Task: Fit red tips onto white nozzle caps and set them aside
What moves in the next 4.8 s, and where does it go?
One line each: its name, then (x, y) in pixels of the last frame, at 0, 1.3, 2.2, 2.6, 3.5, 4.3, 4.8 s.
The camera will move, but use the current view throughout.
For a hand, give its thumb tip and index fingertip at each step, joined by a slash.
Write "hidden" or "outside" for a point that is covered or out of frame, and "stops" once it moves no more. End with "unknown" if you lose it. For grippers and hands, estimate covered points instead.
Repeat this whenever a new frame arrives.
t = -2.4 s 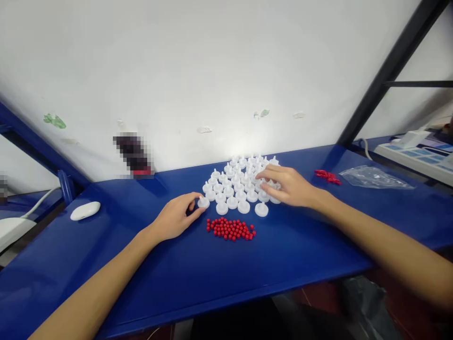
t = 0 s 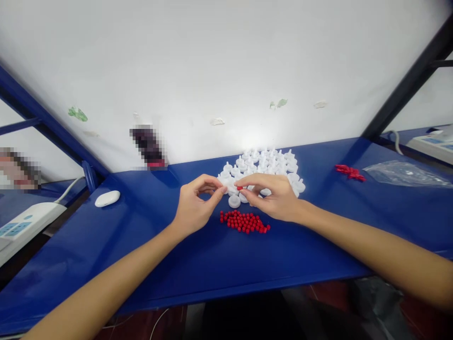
white nozzle cap: (223, 189) (230, 191) (227, 203) (234, 206) (245, 204) (243, 206) (230, 205)
small red tip: (239, 188) (244, 195) (238, 210) (243, 216) (248, 221) (249, 223) (247, 206)
left hand: (228, 189)/(223, 187) (236, 193)/(232, 188) (235, 213)/(232, 206) (236, 228)/(241, 213) (257, 232)/(240, 202) (259, 241)/(235, 213) (238, 212)/(233, 215)
right hand: (245, 191)/(239, 189) (248, 199)/(242, 195) (243, 213)/(240, 212) (242, 221)/(239, 198) (245, 226)/(248, 208) (247, 231)/(243, 206) (248, 212)/(244, 207)

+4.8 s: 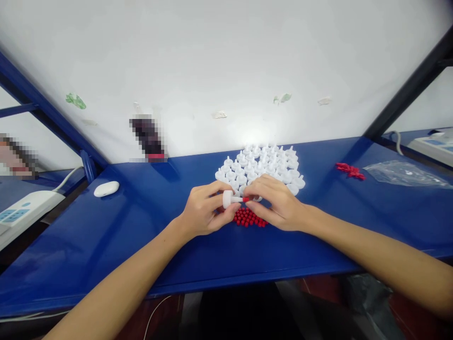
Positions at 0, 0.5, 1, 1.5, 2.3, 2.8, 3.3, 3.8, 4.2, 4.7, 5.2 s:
white nozzle cap: (229, 198) (231, 201) (234, 206) (233, 210) (234, 198) (233, 205) (234, 209) (232, 205) (219, 187) (193, 172) (190, 175)
small red tip: (246, 199) (245, 197) (248, 203) (249, 209) (250, 197) (258, 197) (251, 206) (245, 202) (226, 178) (192, 166) (187, 165)
left hand: (237, 205)/(231, 209) (240, 209)/(229, 214) (242, 216)/(232, 223) (245, 223)/(231, 220) (245, 210)/(237, 192) (243, 208)/(240, 204) (241, 210)/(240, 210) (239, 206)/(241, 204) (226, 183)/(227, 181) (194, 169)/(192, 170) (193, 172)/(193, 163)
right hand: (247, 205)/(243, 200) (248, 201)/(242, 201) (251, 204)/(244, 203) (251, 213)/(253, 219) (254, 201)/(241, 196) (259, 201)/(256, 206) (253, 211)/(248, 210) (250, 204)/(251, 206) (250, 199)/(247, 199) (250, 196)/(250, 202) (250, 199)/(250, 206)

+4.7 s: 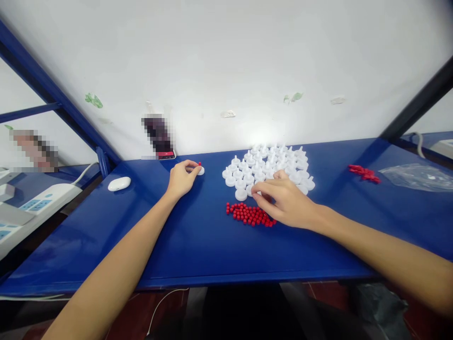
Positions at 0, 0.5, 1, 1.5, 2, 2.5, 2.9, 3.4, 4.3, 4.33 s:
white nozzle cap: (200, 170) (198, 172) (198, 172) (198, 172) (202, 174) (225, 197) (225, 197) (236, 201) (258, 208) (257, 208)
small red tip: (200, 164) (195, 163) (194, 166) (194, 166) (201, 165) (223, 177) (229, 189) (225, 174) (243, 204) (243, 204)
left hand: (201, 167)/(199, 168) (200, 170)/(200, 161) (196, 165)/(193, 168) (196, 166)/(193, 169) (203, 166)/(203, 165) (222, 178)/(223, 177) (227, 190)/(230, 192) (226, 176)/(225, 175) (244, 207)/(244, 206) (245, 208)/(243, 206)
right hand: (257, 195)/(256, 201) (257, 198)/(257, 205) (257, 200)/(257, 206) (257, 198)/(259, 206) (256, 198)/(253, 201) (254, 199)/(248, 193) (254, 200)/(248, 199) (253, 200)/(247, 195) (252, 222)/(250, 207) (252, 221)/(249, 206)

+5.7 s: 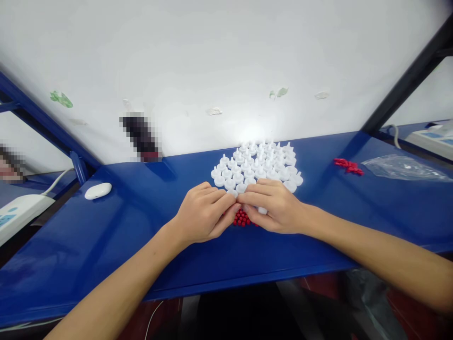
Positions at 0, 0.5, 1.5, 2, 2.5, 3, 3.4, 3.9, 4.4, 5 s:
white nozzle cap: (260, 209) (267, 214) (272, 223) (263, 213) (252, 209) (251, 211) (246, 203) (244, 197) (244, 196) (177, 185)
small red tip: hidden (253, 201) (253, 201) (252, 201) hidden hidden hidden hidden hidden (173, 178)
left hand: (237, 205)/(228, 211) (239, 209)/(233, 215) (243, 215)/(233, 221) (241, 213)/(237, 216) (243, 213)/(237, 215) (240, 212)/(234, 223) (238, 198)/(232, 216) (237, 201)/(228, 212) (237, 194)/(224, 209) (177, 178)/(171, 189)
right hand: (246, 205)/(239, 208) (245, 217)/(250, 207) (254, 224)/(258, 223) (243, 222)/(247, 207) (241, 214)/(236, 200) (235, 222)/(249, 212) (242, 198)/(242, 196) (243, 214)/(239, 195) (242, 205)/(235, 192) (246, 197)/(228, 194)

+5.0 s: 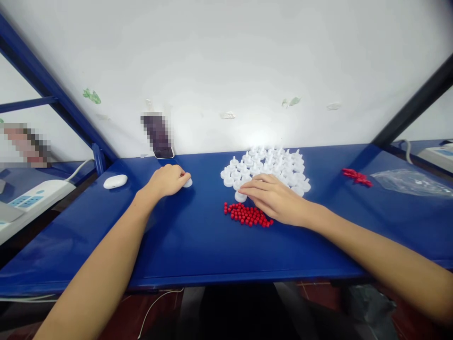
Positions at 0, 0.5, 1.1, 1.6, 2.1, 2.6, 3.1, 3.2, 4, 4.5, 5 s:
white nozzle cap: (241, 195) (246, 201) (253, 194) (261, 197) (254, 189) (255, 188) (260, 199) (260, 199) (266, 200) (259, 202) (260, 203)
small red tip: hidden hidden (225, 205) (230, 188) (249, 204) (249, 205) (252, 199) (252, 199) (251, 196) (251, 199) (251, 200)
left hand: (189, 176)/(181, 186) (229, 188)/(222, 190) (217, 206)/(229, 206) (228, 191)/(230, 191) (249, 208)/(247, 208) (247, 211)/(248, 208) (247, 204)/(253, 199) (247, 203)/(252, 198) (245, 202)/(252, 197) (248, 203)/(244, 211) (250, 204)/(241, 215)
right hand: (254, 198)/(237, 194) (253, 200)/(242, 195) (262, 192)/(251, 191) (268, 189)/(261, 188) (264, 188)/(261, 170) (266, 186)/(255, 185) (259, 203)/(254, 207) (259, 204)/(256, 207) (256, 201)/(253, 203) stops

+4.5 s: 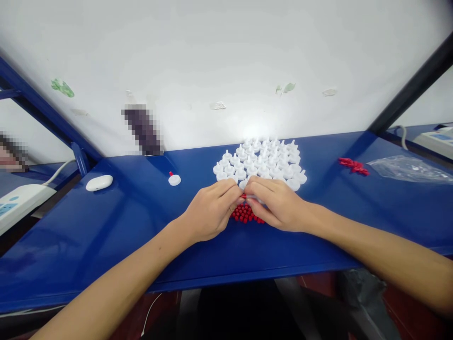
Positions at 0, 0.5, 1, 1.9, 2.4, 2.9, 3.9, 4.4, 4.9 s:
white nozzle cap: (253, 198) (254, 199) (255, 199) (264, 201) (262, 205) (209, 177) (183, 181) stops
small red tip: (243, 195) (244, 196) (244, 195) (249, 200) (218, 186) (195, 175) (180, 176) stops
white nozzle cap: hidden hidden hidden hidden hidden (245, 186) (253, 170) (255, 173) (254, 201)
left hand: (241, 200)/(237, 208) (243, 201)/(234, 213) (236, 197)/(235, 210) (240, 201)/(240, 212) (245, 201)/(237, 214) (206, 177)/(201, 185) (224, 217)/(206, 212) (218, 210)/(211, 213) (239, 201)/(237, 205)
right hand: (249, 199)/(250, 204) (248, 200)/(249, 202) (248, 202)/(250, 203) (252, 209)/(259, 208) (247, 204)/(256, 212) (249, 188)/(240, 174) (264, 170)/(261, 168) (266, 176)/(261, 169) (247, 204)/(247, 208)

